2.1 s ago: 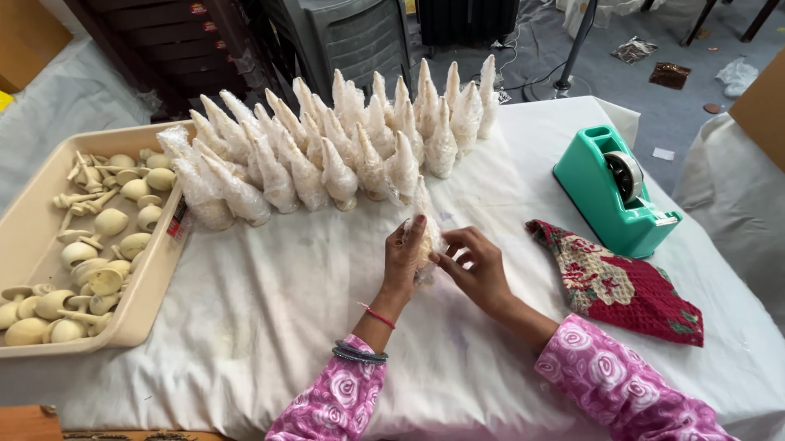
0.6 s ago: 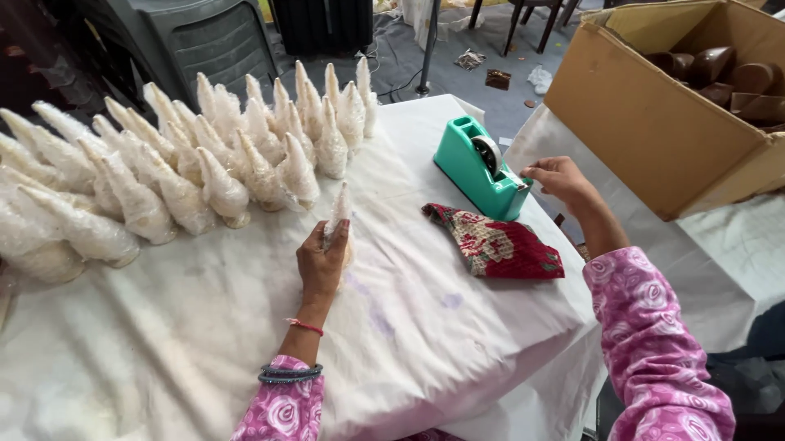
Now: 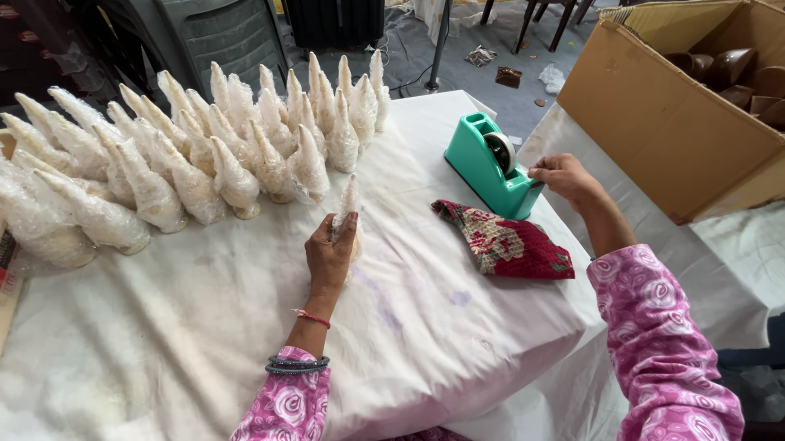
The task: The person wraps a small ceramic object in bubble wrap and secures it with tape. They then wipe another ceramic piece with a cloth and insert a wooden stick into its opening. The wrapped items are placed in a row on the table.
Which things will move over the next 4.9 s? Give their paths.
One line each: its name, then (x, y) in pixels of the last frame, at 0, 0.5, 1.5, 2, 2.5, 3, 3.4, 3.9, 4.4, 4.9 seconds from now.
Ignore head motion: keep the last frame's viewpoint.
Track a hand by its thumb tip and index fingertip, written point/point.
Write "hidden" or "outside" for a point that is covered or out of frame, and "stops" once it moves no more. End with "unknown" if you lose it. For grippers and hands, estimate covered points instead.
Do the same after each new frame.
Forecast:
bubble-wrapped pointed ornament: (348, 223) (344, 220) (356, 214) (358, 211) (367, 234) (375, 236) (382, 238) (369, 233) (379, 219) (345, 209)
left hand: (356, 216)/(349, 223) (351, 215)/(346, 227) (365, 213)/(358, 223) (366, 210)/(357, 223) (369, 218)/(381, 217) (381, 222)/(387, 228) (381, 226)/(395, 227) (370, 220)/(383, 220) (400, 237)/(360, 203) (363, 212)/(322, 191)
right hand: (529, 173)/(528, 177) (552, 189)/(552, 194) (371, 204)/(380, 203) (369, 203)/(378, 201) (383, 206)/(382, 203) (391, 210)/(392, 208) (403, 189)/(401, 193) (389, 207)/(381, 200) (382, 220)/(375, 211) (363, 248)/(365, 206)

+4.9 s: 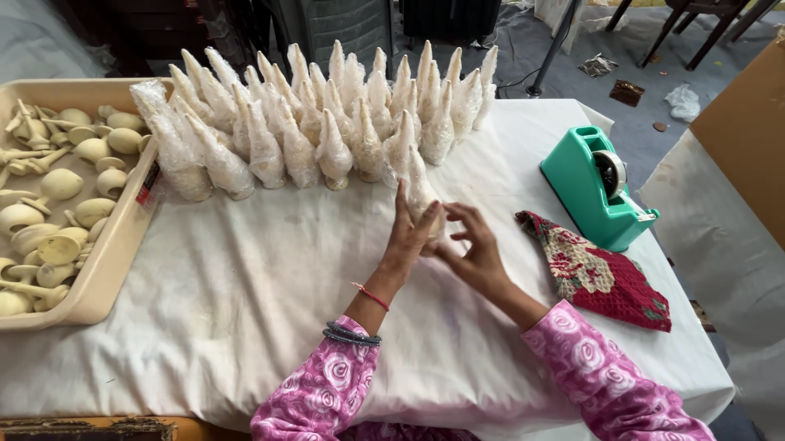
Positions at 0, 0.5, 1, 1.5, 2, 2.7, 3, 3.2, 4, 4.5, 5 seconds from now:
bubble-wrapped pointed ornament: (422, 202) (446, 193) (446, 195) (437, 195) (434, 198) (449, 220) (458, 211) (459, 212) (421, 191) (432, 201) (437, 201)
left hand: (439, 210)/(402, 180) (406, 196)/(414, 178) (426, 206)/(454, 199) (425, 204)/(438, 190) (432, 212)/(426, 191) (426, 208)/(462, 219) (439, 217)/(443, 197) (456, 232)/(459, 206) (417, 205)/(426, 190) (429, 212)/(436, 199) (440, 219)/(439, 200)
right hand: (432, 245)/(443, 204) (453, 225)/(452, 194) (460, 225)/(444, 197) (446, 225)/(445, 198) (457, 214)/(457, 214) (455, 227)/(442, 226) (458, 224)/(451, 207) (464, 223)/(451, 212) (452, 232)/(444, 231) (443, 235)/(463, 230) (455, 215)/(454, 215)

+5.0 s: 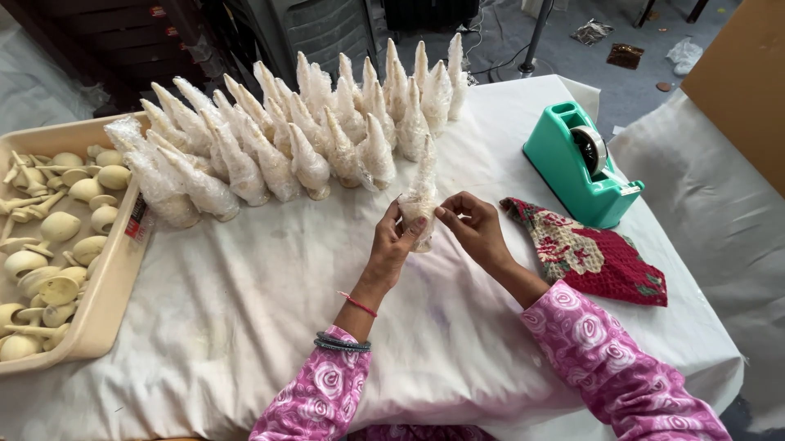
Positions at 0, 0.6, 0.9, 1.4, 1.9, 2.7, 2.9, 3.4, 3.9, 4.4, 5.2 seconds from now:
right hand: (439, 212)/(440, 212) (453, 220)/(458, 207) (612, 171)/(614, 165) (637, 172)/(634, 177) (628, 176)/(629, 181) (645, 199)/(646, 203) (656, 200)/(651, 206) (638, 191)/(637, 203) (643, 189)/(634, 203) (643, 192)/(642, 201) (639, 198)/(636, 208)

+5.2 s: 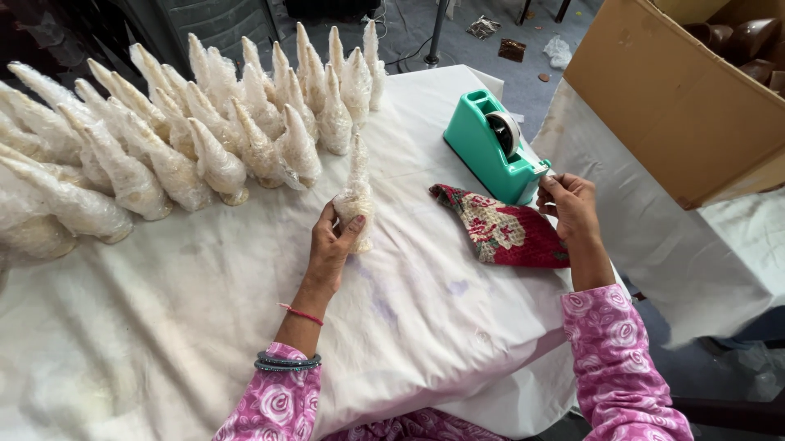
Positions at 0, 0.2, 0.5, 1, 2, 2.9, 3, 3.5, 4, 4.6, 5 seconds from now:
bubble-wrapped pointed ornament: (355, 201) (356, 201) (356, 198) (358, 197) (357, 198) (364, 201) (360, 200) (364, 210) (373, 209) (374, 100) (381, 77)
left hand: (363, 217)/(357, 196) (365, 217)/(357, 196) (367, 215)/(361, 195) (369, 214)/(362, 193) (371, 214)/(367, 194) (353, 212)/(365, 190) (347, 211)/(362, 188) (343, 216)/(348, 186) (356, 216)/(346, 181) (358, 218)/(357, 209) (355, 221)/(355, 212)
right hand: (544, 174)/(542, 183) (547, 175)/(544, 183) (552, 182)/(548, 189) (508, 191)/(506, 199) (383, 202)/(390, 213) (384, 206)/(394, 220) (402, 186)/(400, 194) (376, 213)/(358, 210) (386, 188)/(381, 194) (375, 87)/(392, 91) (382, 67)/(397, 64)

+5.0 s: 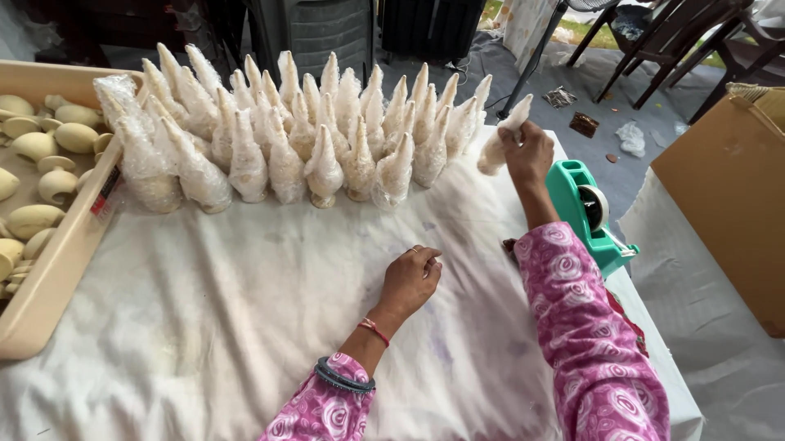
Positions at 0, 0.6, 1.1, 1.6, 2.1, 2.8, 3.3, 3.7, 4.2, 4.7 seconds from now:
bubble-wrapped pointed ornament: (502, 140) (489, 140) (486, 139) (484, 137) (474, 133) stops
small cream round pot: hidden hidden hidden hidden hidden hidden hidden (24, 142) outside outside
left hand: (438, 266)/(439, 257) (441, 267)/(442, 258) (440, 267)/(441, 259) (442, 267)/(444, 258) (439, 261)/(443, 252) (23, 138)/(25, 139) outside (50, 117)/(28, 110) (38, 143)/(25, 130) (14, 32)/outside
right hand: (500, 129)/(514, 130) (486, 130)/(501, 133) (473, 163)/(499, 128) (471, 163)/(498, 131) (446, 233)/(450, 218) (419, 278)/(417, 253) (435, 281)/(434, 253) (475, 270)/(461, 264) (446, 280)/(443, 253) (412, 264)/(410, 245)

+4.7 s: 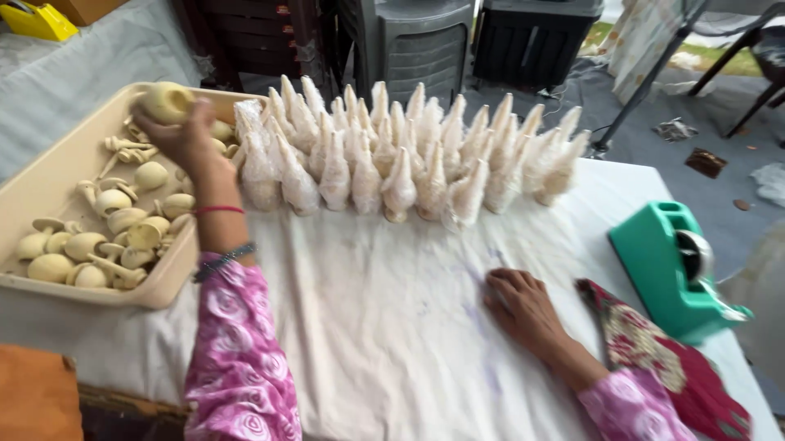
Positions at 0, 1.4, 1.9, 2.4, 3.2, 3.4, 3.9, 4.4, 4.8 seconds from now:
small cream round pot: (164, 104) (479, 279) (478, 279) (478, 280) (476, 280) (477, 279) (479, 279) (483, 279) hidden
red floral knitted cloth: (662, 365) (662, 365) (662, 365) (662, 365) (662, 365) (662, 365) (662, 365) (670, 369) (529, 338)
left hand: (201, 100)/(137, 93) (490, 290)/(472, 269) (491, 292)/(473, 272) (492, 292)/(472, 270) (490, 292)/(471, 272) (489, 291)/(470, 272) (488, 303)/(472, 269) (501, 296)/(480, 267) (520, 308)/(498, 277)
right hand: (487, 300)/(487, 281) (500, 220)/(511, 169) (479, 187)/(489, 181) (471, 173)/(486, 174) (467, 182)/(478, 170) (467, 186)/(478, 167) (540, 259)/(543, 236) (640, 342)/(635, 313) (507, 310)/(505, 276)

